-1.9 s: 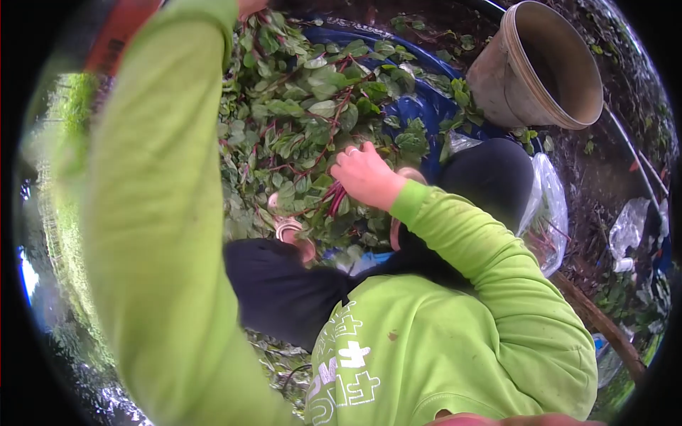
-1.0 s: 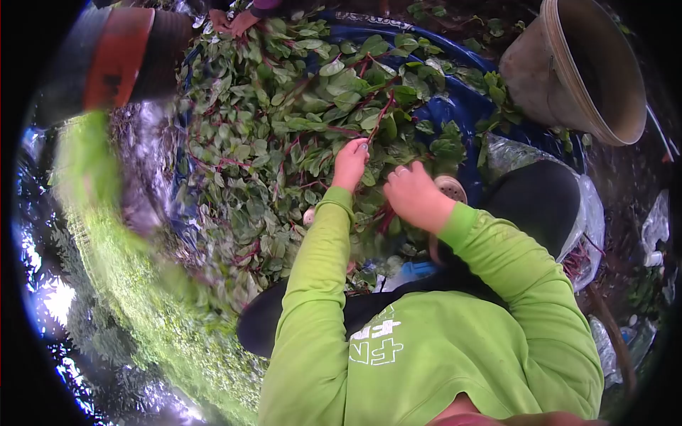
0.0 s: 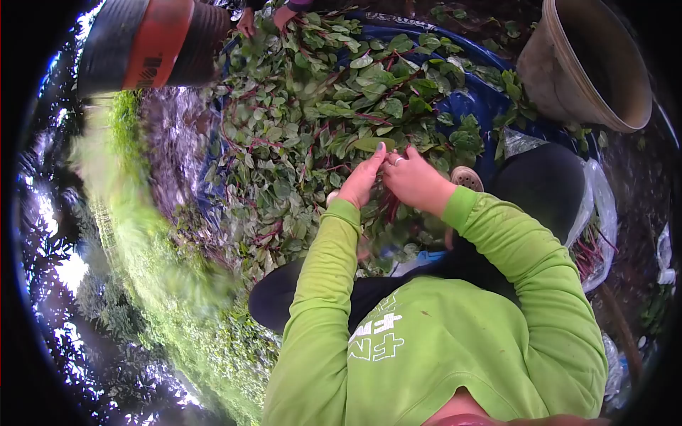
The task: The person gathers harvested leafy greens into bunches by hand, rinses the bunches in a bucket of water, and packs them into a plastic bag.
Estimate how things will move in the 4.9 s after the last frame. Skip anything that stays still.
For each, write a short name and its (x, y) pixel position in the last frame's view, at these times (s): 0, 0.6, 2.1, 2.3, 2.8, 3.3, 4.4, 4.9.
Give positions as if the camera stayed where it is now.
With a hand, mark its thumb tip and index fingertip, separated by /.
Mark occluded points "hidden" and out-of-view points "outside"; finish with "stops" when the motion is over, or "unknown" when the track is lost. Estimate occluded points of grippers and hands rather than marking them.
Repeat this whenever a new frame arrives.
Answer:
left hand: (383, 149)/(394, 154) (361, 119)/(367, 108) (311, 135)/(311, 130) (290, 138)/(290, 128) (349, 196)/(357, 192) (341, 108)/(331, 103) (360, 151)/(366, 143) (369, 161)/(365, 153)

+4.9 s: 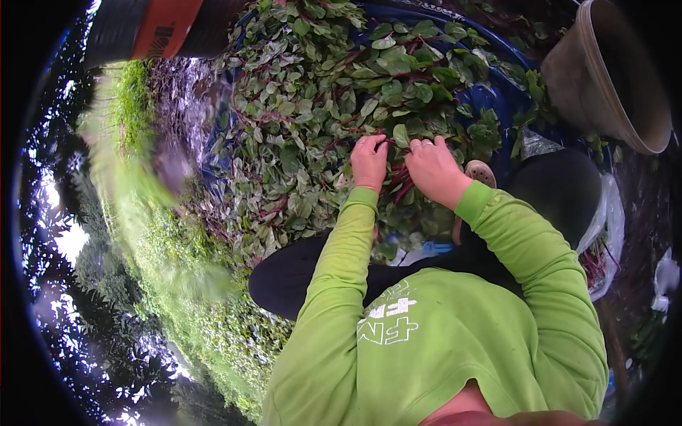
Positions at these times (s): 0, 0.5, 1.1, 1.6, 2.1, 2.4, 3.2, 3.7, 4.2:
bunch of red-stemmed leafy greens: (416, 154) (416, 167) stops
left hand: (385, 145)/(382, 136) (379, 159)/(377, 149) (380, 158)/(380, 158) (368, 156)/(373, 153) (368, 166)/(352, 157) (374, 152)/(369, 155) (408, 158)/(401, 160) (335, 158)/(323, 169) (397, 169)/(396, 169)
right hand: (419, 169)/(421, 165) (421, 179)/(420, 175) (416, 185)/(413, 181) (418, 186)/(417, 182) (417, 185)/(416, 182) (416, 188)/(415, 184) (418, 180)/(417, 176) stops

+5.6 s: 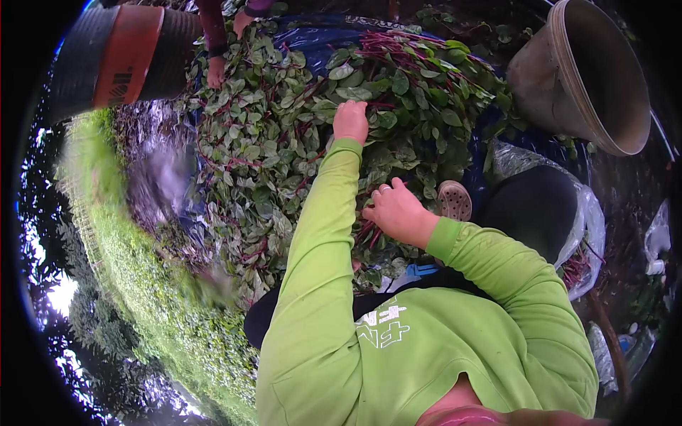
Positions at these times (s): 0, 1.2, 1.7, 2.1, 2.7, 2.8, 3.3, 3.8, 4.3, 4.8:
bunch of red-stemmed leafy greens: (384, 196) (386, 176) (389, 186) (383, 192) (385, 190) (381, 195) (378, 197) (383, 185) (384, 196) (384, 195)
left hand: (361, 111)/(360, 104) (359, 182)/(368, 175) (387, 121)/(373, 109) (353, 141)/(361, 132) (334, 150)/(337, 137) (329, 162)/(335, 148) (336, 161)/(334, 152) (360, 150)/(360, 131) (320, 156)/(316, 139) (332, 118)/(329, 112)
right hand: (380, 219)/(378, 214) (383, 197)/(384, 185) (382, 210)/(379, 203) (379, 214)/(377, 207) (381, 206)/(379, 195) (378, 206)/(375, 195) (377, 220)/(375, 214) (382, 209)/(380, 204) stops

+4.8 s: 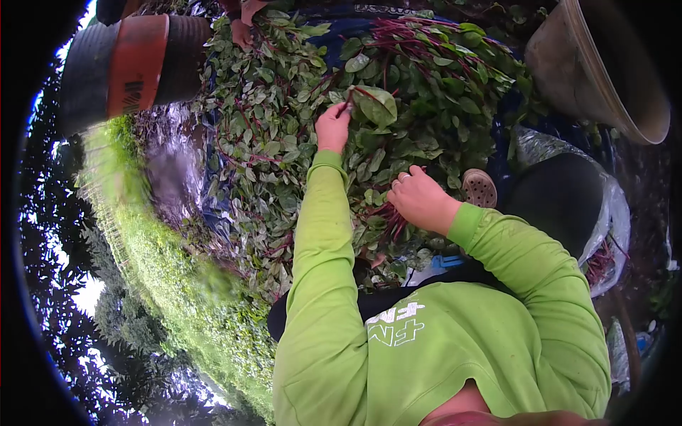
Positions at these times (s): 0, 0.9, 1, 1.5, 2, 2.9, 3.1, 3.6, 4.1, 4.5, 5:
bunch of red-stemmed leafy greens: (405, 187) (394, 191) (394, 191) (395, 210) (392, 203) (404, 208) (400, 210) (438, 145) hidden hidden (628, 79)
left hand: (348, 110)/(346, 104) (307, 222)/(295, 209) (292, 226)/(258, 217) (321, 208)/(315, 206) (352, 226)/(335, 197) (311, 189)/(314, 183) (363, 203)/(363, 195) (321, 233)/(311, 204) (331, 220)/(324, 195) (345, 211)/(337, 194) (424, 164)/(424, 132)
right hand: (404, 203)/(403, 198) (403, 214)/(401, 208) (401, 215)/(400, 209) (398, 236)/(396, 231) (398, 230)/(393, 225) (404, 230)/(400, 218) (401, 238)/(396, 225) (550, 167)/(526, 124) unknown

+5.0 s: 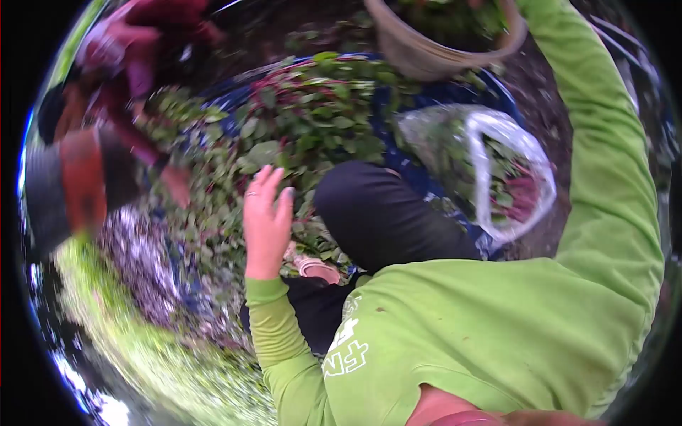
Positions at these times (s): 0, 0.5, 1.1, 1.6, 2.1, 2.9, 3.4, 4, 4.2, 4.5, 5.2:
bunch of red-stemmed leafy greens: (458, 16) (543, 64) (533, 92) (458, 151) (473, 141) (479, 146) (482, 158) (482, 174) stops
bunch of red-stemmed leafy greens: (314, 96) (314, 96) (314, 96) (314, 96) (314, 96) (314, 96) (314, 96) (314, 96) (314, 96) (308, 96) (302, 106)
clear plastic bag: (485, 168) (511, 189) (492, 188) (500, 185) (492, 164) (470, 148) (464, 155) stops
left hand: (287, 191)/(279, 170) (489, 146)/(486, 133) (486, 151)/(480, 129) (479, 147)/(475, 130) (489, 131)/(498, 108) (466, 136)/(477, 118) (425, 162)/(438, 121) (260, 108)/(256, 108) (262, 90)/(253, 93) (259, 89)/(257, 95) (268, 93)/(281, 89)
right hand: (467, 10)/(457, 6) (598, 108)/(590, 77) (604, 205)/(604, 152) (531, 197)/(516, 171) (535, 176)/(523, 153) (541, 171)/(539, 153) (535, 190)/(539, 162) (327, 109)/(304, 63) (288, 101)/(277, 59) (288, 107)/(269, 69) (288, 100)/(271, 81)

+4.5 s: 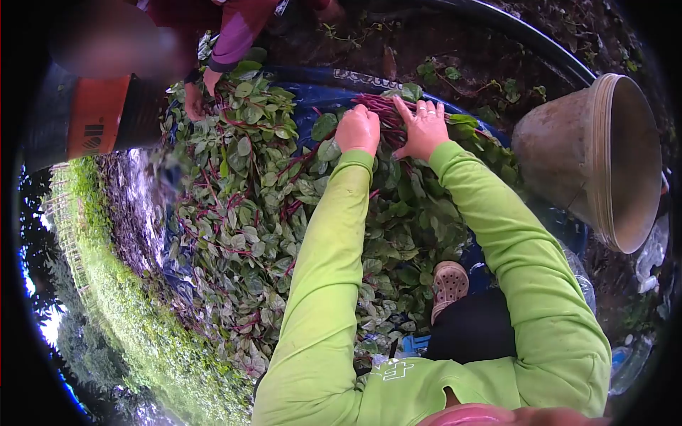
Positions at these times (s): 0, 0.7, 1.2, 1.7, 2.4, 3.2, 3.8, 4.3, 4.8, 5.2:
bunch of red-stemmed leafy greens: (416, 144) (406, 154) (397, 178) (380, 220) (336, 335) (320, 314) (328, 317) (469, 240) (637, 289) (554, 272)
clear plastic bag: (578, 279) (578, 279) (578, 279) (578, 279) (578, 279) (578, 279) (578, 279) (578, 279) (578, 279) (556, 352)
left hand: (371, 111)/(363, 115) (387, 128)/(401, 128) (383, 158)/(384, 149) (382, 223)/(368, 180) (333, 388)/(295, 342) (320, 388)/(273, 345) (363, 376)/(342, 351) (405, 387)/(327, 417) (544, 362)/(554, 344) (543, 358)/(550, 345)
right hand: (399, 156)/(398, 94) (406, 151)/(399, 115) (396, 213)/(390, 181) (371, 204)/(364, 149) (322, 420)/outside (360, 378)/(327, 359) (382, 382)/(281, 362) (551, 385)/(587, 380) unknown

